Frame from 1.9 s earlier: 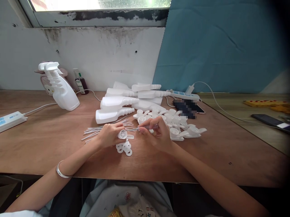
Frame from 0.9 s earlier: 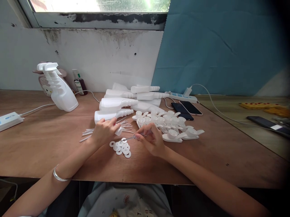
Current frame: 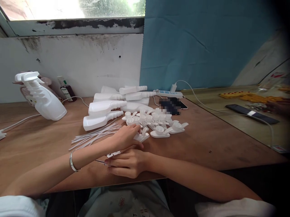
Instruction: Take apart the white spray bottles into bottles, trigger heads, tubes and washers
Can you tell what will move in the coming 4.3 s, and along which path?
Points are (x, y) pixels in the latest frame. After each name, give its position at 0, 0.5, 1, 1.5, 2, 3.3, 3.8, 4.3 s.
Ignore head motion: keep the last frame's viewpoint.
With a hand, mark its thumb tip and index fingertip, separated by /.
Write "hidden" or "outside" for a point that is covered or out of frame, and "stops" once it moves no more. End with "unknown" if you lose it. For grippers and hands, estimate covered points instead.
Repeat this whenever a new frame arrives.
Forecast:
small clear-handled screwdriver: (103, 162) (103, 162) (110, 143) (103, 155) (104, 163) (112, 145) (108, 147) (112, 144)
white trigger head: (142, 136) (143, 137) (147, 142) (147, 142) (155, 139) (133, 140) stops
white plastic bottle: (51, 105) (51, 105) (51, 105) (51, 105) (51, 105) (46, 102) (49, 105) (50, 106)
left hand: (142, 146)/(139, 134) (146, 142)/(141, 130) (57, 109)/(50, 111) (97, 107)/(96, 106) (147, 141)/(148, 143) (56, 106)/(44, 102) (62, 114)/(49, 115) (61, 113)/(49, 112)
right hand: (115, 171)/(111, 169) (114, 170)/(111, 169) (116, 143)/(114, 143) (113, 156)/(111, 160) (116, 164)/(111, 167) (115, 146)/(113, 147) (113, 147)/(111, 147) (117, 144)/(115, 144)

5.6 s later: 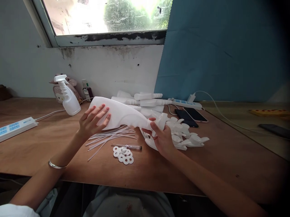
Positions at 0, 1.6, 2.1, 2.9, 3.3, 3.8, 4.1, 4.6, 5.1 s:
white plastic bottle: (116, 113) hidden (92, 119) stops
white trigger head: (159, 124) (138, 180) (138, 171) (141, 143) (138, 142) (138, 143) (138, 145) (139, 144) (141, 140)
thin white dip tube: hidden (92, 146) (98, 140) (103, 130) (102, 132) (101, 133) (101, 134) (99, 136) (102, 131)
right hand: (152, 122)/(151, 120) (133, 171)/(132, 171) (134, 163)/(131, 162) (133, 146)/(133, 135) (131, 147)/(131, 138) (131, 148)/(134, 145) (130, 153)/(134, 148) (131, 152)/(135, 147) (133, 145)/(134, 137)

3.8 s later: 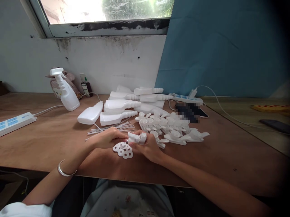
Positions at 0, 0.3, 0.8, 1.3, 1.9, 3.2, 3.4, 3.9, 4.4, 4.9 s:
white trigger head: (137, 138) (136, 141) (138, 139) (140, 136) (120, 104) (124, 107) (124, 108) (139, 129) (144, 128) (140, 135)
thin white dip tube: (100, 128) (99, 130) (98, 131) (100, 127) (100, 142) (100, 142) (99, 142) (94, 141) (93, 149) hidden
left hand: (127, 141)/(124, 147) (125, 145)/(124, 151) (124, 143)/(125, 149) (128, 136)/(130, 134) (113, 114)/(113, 114) (116, 116)/(116, 115) (116, 116)/(116, 116) (127, 132)/(130, 129) (123, 128)/(129, 125) (124, 126)/(127, 118)
right hand: (130, 144)/(133, 140) (129, 148)/(133, 143) (130, 147)/(134, 142) (132, 141)/(133, 133) (149, 134)/(161, 123) (148, 177)/(172, 151) (149, 180)/(172, 156) (130, 136)/(131, 125) (136, 138)/(132, 129) (131, 141)/(131, 132)

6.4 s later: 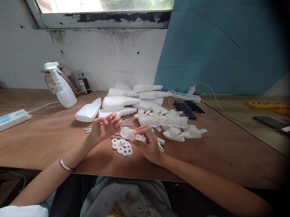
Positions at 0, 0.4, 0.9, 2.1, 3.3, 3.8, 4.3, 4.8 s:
small clear-handled screwdriver: (128, 139) (128, 139) (128, 139) (133, 129) (142, 134) (138, 127) stops
white trigger head: (131, 134) (131, 129) (117, 116) (121, 120) (121, 124) (122, 125) (121, 126) (121, 130)
left hand: (108, 124)/(109, 120) (124, 135)/(130, 125) (122, 120)/(120, 114) (123, 125)/(126, 117) (124, 128)/(124, 122) (124, 130)/(126, 124) (122, 130)/(125, 125) (122, 135)/(127, 129)
right hand: (132, 140)/(136, 135) (132, 135)/(137, 131) (134, 139)/(131, 137) (137, 135)/(133, 131) (140, 133)/(139, 136) (141, 126)/(144, 130) (142, 127)/(145, 129) (141, 129)/(143, 131)

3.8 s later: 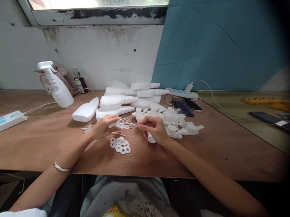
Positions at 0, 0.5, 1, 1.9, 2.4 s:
small clear-handled screwdriver: (135, 125) (135, 125) (135, 127) (131, 146) (128, 149)
white trigger head: (119, 124) (119, 125) (119, 129) (118, 123) (150, 116)
left hand: (121, 129)/(123, 123) (119, 129)/(122, 124) (119, 134)/(125, 127) (117, 123)/(121, 119) (153, 123)/(146, 118)
right hand: (138, 125)/(142, 128) (139, 125)/(142, 127) (138, 127)/(141, 129) (131, 146)/(129, 146) (129, 161)/(128, 153)

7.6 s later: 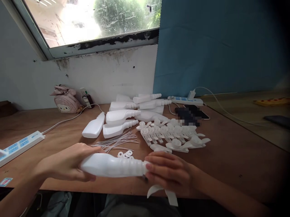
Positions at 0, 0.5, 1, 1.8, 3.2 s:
white plastic bottle: (111, 165) (83, 123) (95, 124) stops
white trigger head: (162, 188) (188, 153) (167, 167) (130, 176) (150, 185)
thin white dip tube: hidden (141, 107) (127, 142) (90, 178) (73, 168)
left hand: (94, 167)/(103, 152) (84, 118)/(84, 122) unknown
right hand: (153, 175)/(151, 178) (173, 144)/(180, 144) (156, 163)/(159, 154) (140, 190)/(133, 187) (148, 208)/(140, 183)

